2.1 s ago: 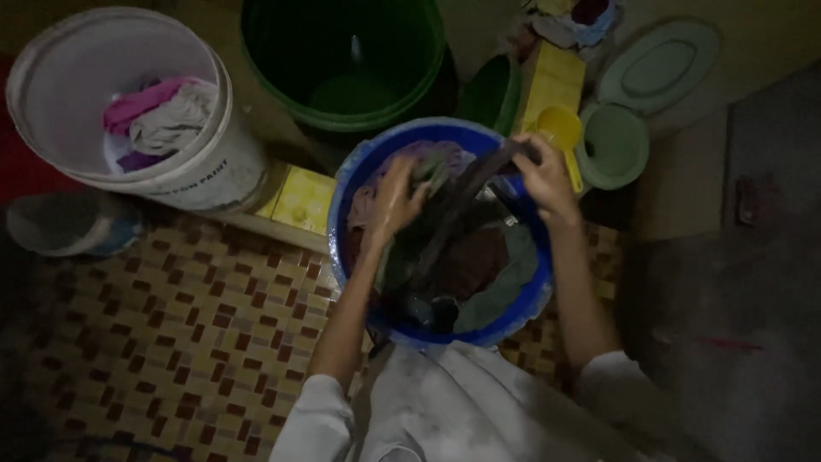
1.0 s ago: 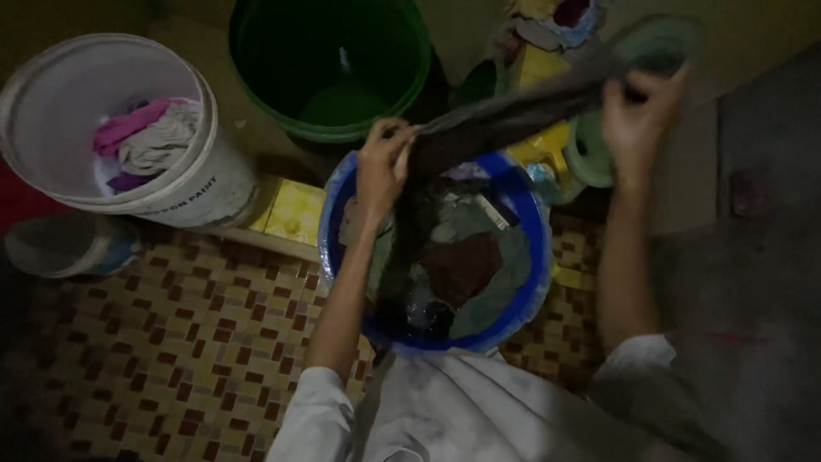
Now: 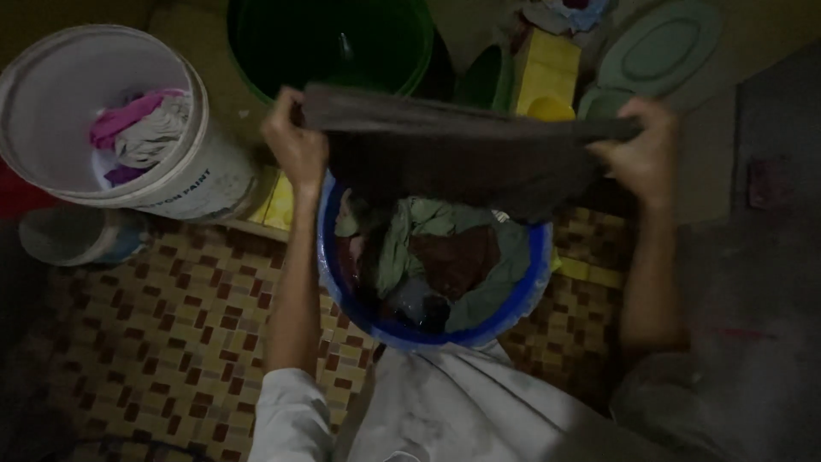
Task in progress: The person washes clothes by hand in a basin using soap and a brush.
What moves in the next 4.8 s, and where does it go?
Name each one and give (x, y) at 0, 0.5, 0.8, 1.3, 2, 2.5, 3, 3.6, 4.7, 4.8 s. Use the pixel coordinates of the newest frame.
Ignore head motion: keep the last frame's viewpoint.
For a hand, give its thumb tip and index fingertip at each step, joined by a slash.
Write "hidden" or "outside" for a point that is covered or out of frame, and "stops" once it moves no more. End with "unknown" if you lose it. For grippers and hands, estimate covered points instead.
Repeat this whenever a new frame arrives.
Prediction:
dark brown garment: (462, 154) (433, 221) (425, 236) (430, 195) (416, 190) (462, 185) (444, 257) (458, 259) (434, 196) (424, 210)
left hand: (310, 98)/(310, 110) (378, 252)/(375, 235) (383, 279)/(383, 273) (374, 191)/(363, 177) (401, 200)/(396, 195) (444, 216)/(433, 175) (428, 294)/(432, 280) (428, 372)/(434, 359) (444, 203)/(430, 205) (448, 221)/(439, 227)
right hand: (599, 139)/(622, 129) (524, 214)/(523, 221) (504, 243)/(505, 238) (494, 171)/(506, 179) (400, 236)/(402, 230) (489, 134)/(489, 106) (457, 214)/(461, 217) (426, 315)/(434, 317) (440, 183)/(437, 157) (435, 201)/(425, 174)

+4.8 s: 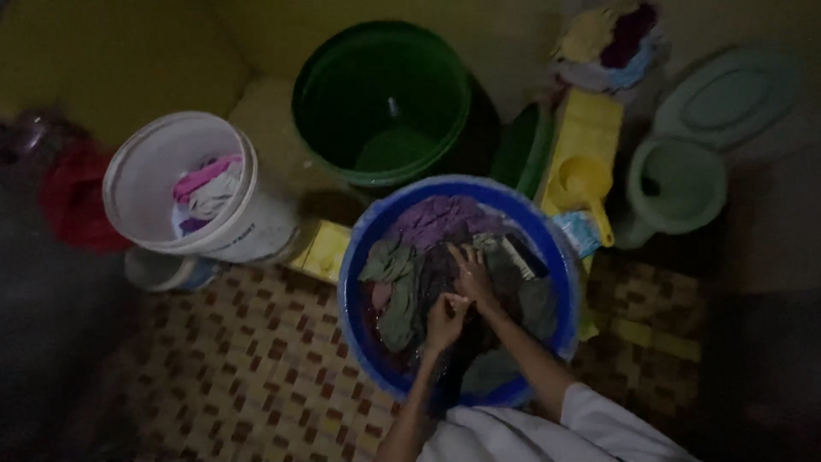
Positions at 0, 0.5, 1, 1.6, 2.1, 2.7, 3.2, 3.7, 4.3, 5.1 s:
dark brown garment: (445, 282) (461, 297) (462, 305) (458, 308) (472, 315) (470, 316) (484, 316) (469, 325) (467, 315) (475, 266)
left hand: (466, 298)/(458, 302) (425, 272)/(449, 268) (441, 281)/(451, 266) (432, 291)/(448, 284) (443, 280)/(459, 288) (451, 293)/(461, 296) (444, 288)/(457, 297) (410, 299)/(432, 306) (436, 323)/(455, 328) (461, 286)/(468, 269)
right hand: (459, 271)/(449, 244) (449, 306)/(452, 307) (445, 281)/(455, 291) (475, 296)/(441, 303) (465, 326)/(459, 325) (480, 306)/(475, 299) (473, 292)/(471, 303) (473, 320)/(479, 319) (460, 279)/(486, 269) (480, 264)/(482, 251)

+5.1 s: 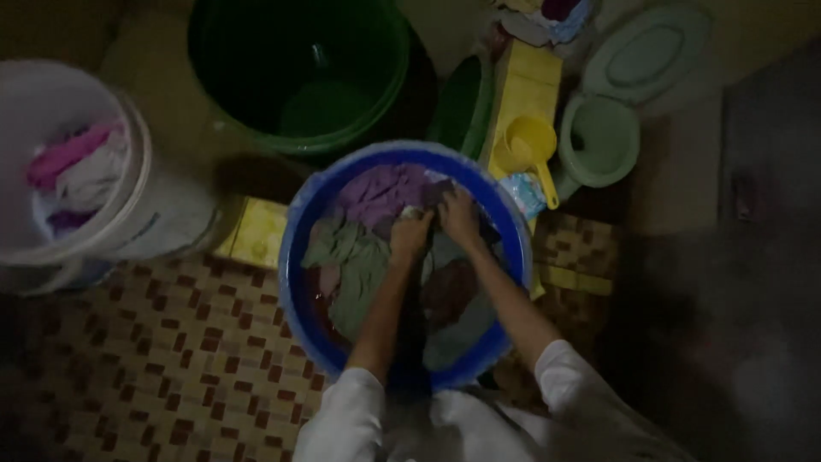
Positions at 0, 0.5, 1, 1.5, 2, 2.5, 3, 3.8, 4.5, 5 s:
dark brown garment: (434, 205) (432, 221) (430, 222) (417, 222) (407, 233) (423, 233) (421, 249) (425, 252) (426, 250) (424, 257)
left hand: (419, 228)/(426, 209) (424, 233)/(422, 233) (430, 223)/(414, 199) (404, 241)/(397, 220) (391, 229)/(416, 228) (398, 225)/(419, 222) (410, 226)/(419, 229) (396, 219)/(409, 217) (394, 222)/(405, 236) (384, 219)/(395, 238)
right hand: (440, 203)/(442, 189) (439, 215)/(443, 218) (434, 217)/(423, 201) (452, 223)/(454, 213) (409, 246)/(409, 230) (443, 234)/(438, 228) (413, 259)/(420, 264) (428, 256)/(424, 276) (433, 248)/(434, 240) (432, 219)/(438, 230)

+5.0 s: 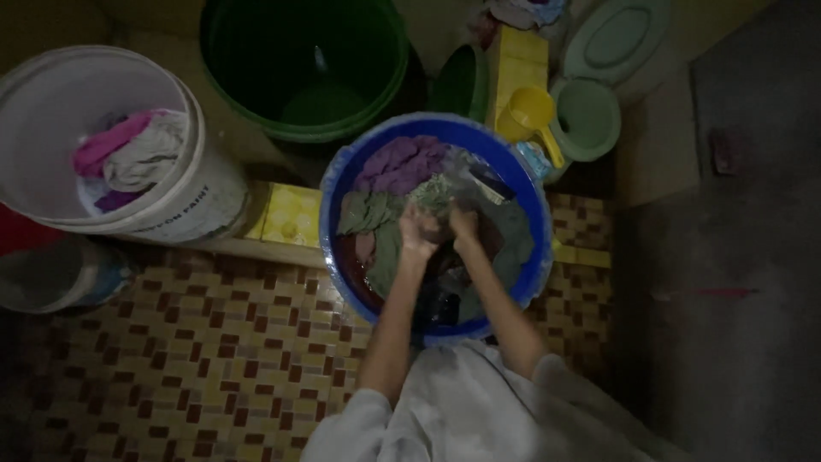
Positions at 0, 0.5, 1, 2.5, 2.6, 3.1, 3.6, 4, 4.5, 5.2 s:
dark brown garment: (445, 234) (426, 240) (433, 236) (392, 208) (388, 209) (392, 211) (410, 217) (432, 232) (436, 236) (434, 249)
left hand: (407, 200)/(418, 215) (392, 208)/(408, 218) (425, 216)/(413, 217) (403, 206)/(423, 220) (407, 213)/(419, 231) (408, 213)/(422, 215) (404, 210)/(413, 218) (400, 204)/(414, 223) (402, 210)/(414, 216) (397, 210)/(410, 215)
right hand: (451, 197)/(454, 211) (455, 219)/(450, 239) (419, 201)/(445, 222) (414, 239)/(421, 242) (426, 217)/(432, 226) (428, 220)/(431, 224) (422, 214)/(429, 218) (470, 212)/(443, 224) (442, 220)/(429, 243) (431, 251)/(444, 253)

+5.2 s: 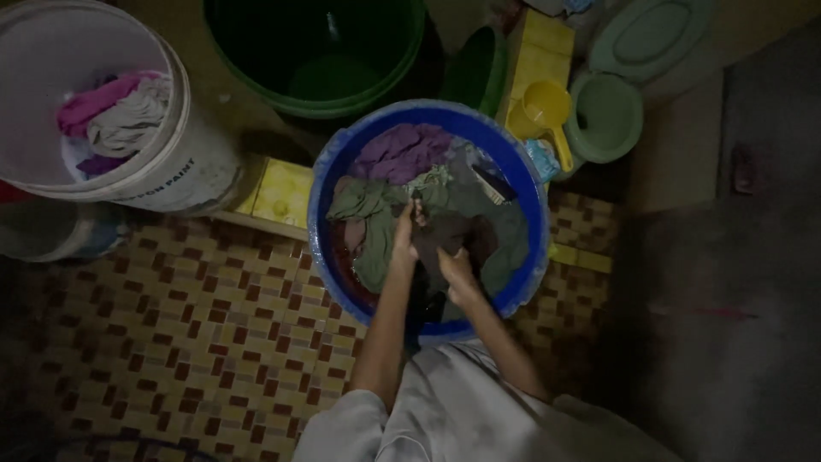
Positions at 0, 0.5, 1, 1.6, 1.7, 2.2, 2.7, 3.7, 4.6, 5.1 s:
dark brown garment: (443, 241) (459, 224) (456, 206) (452, 197) (441, 205) (442, 193) (436, 206) (423, 234) (431, 227) (375, 173)
left hand: (407, 198)/(420, 203) (422, 230)/(422, 251) (478, 230)/(455, 186) (421, 200)/(421, 180) (433, 192)/(439, 169) (455, 218)/(445, 167) (415, 183)/(418, 180) (434, 208)/(429, 219) (411, 191)/(423, 186) (354, 178)/(342, 163)
right hand: (440, 243)/(452, 246) (468, 187)/(496, 193) (456, 162)/(466, 159) (493, 157)/(511, 137) (466, 185)/(491, 136) (450, 173)/(460, 144) (470, 198)/(451, 187) (406, 260)/(413, 258) (430, 231)/(437, 237) (377, 204)/(387, 172)

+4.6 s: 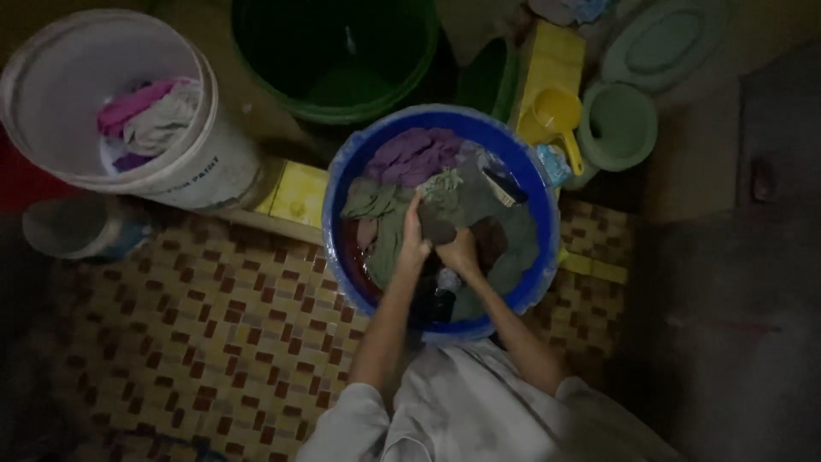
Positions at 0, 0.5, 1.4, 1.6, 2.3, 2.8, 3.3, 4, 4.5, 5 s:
dark brown garment: (437, 231) (383, 177) (128, 139) stops
purple garment: (414, 154) (414, 154) (414, 154) (414, 154) (417, 195) (431, 205) (434, 189) (428, 226) (429, 188) (430, 181)
olive green garment: (382, 225) (382, 225) (371, 261) (394, 250) (429, 284) (442, 293) stops
dusty pink garment: (367, 232) hidden hidden hidden (363, 228) (375, 226) (372, 223) (366, 217) (366, 190) hidden
left hand: (416, 195)/(428, 190) (359, 179)/(349, 165) (383, 245)/(368, 215) (386, 249)/(373, 219) (424, 282)/(413, 244) (407, 242)/(407, 214) (407, 229)/(404, 225) (418, 267)/(430, 232) (433, 244)/(419, 188) (418, 210)/(410, 203)
right hand: (434, 234)/(442, 239) (382, 206)/(392, 175) (354, 199)/(365, 194) (389, 228)/(404, 195) (455, 276)/(462, 279) (421, 186)/(428, 154) (427, 194)/(435, 181) (457, 260)/(458, 243) (443, 209)/(448, 176) (436, 168)/(449, 153)

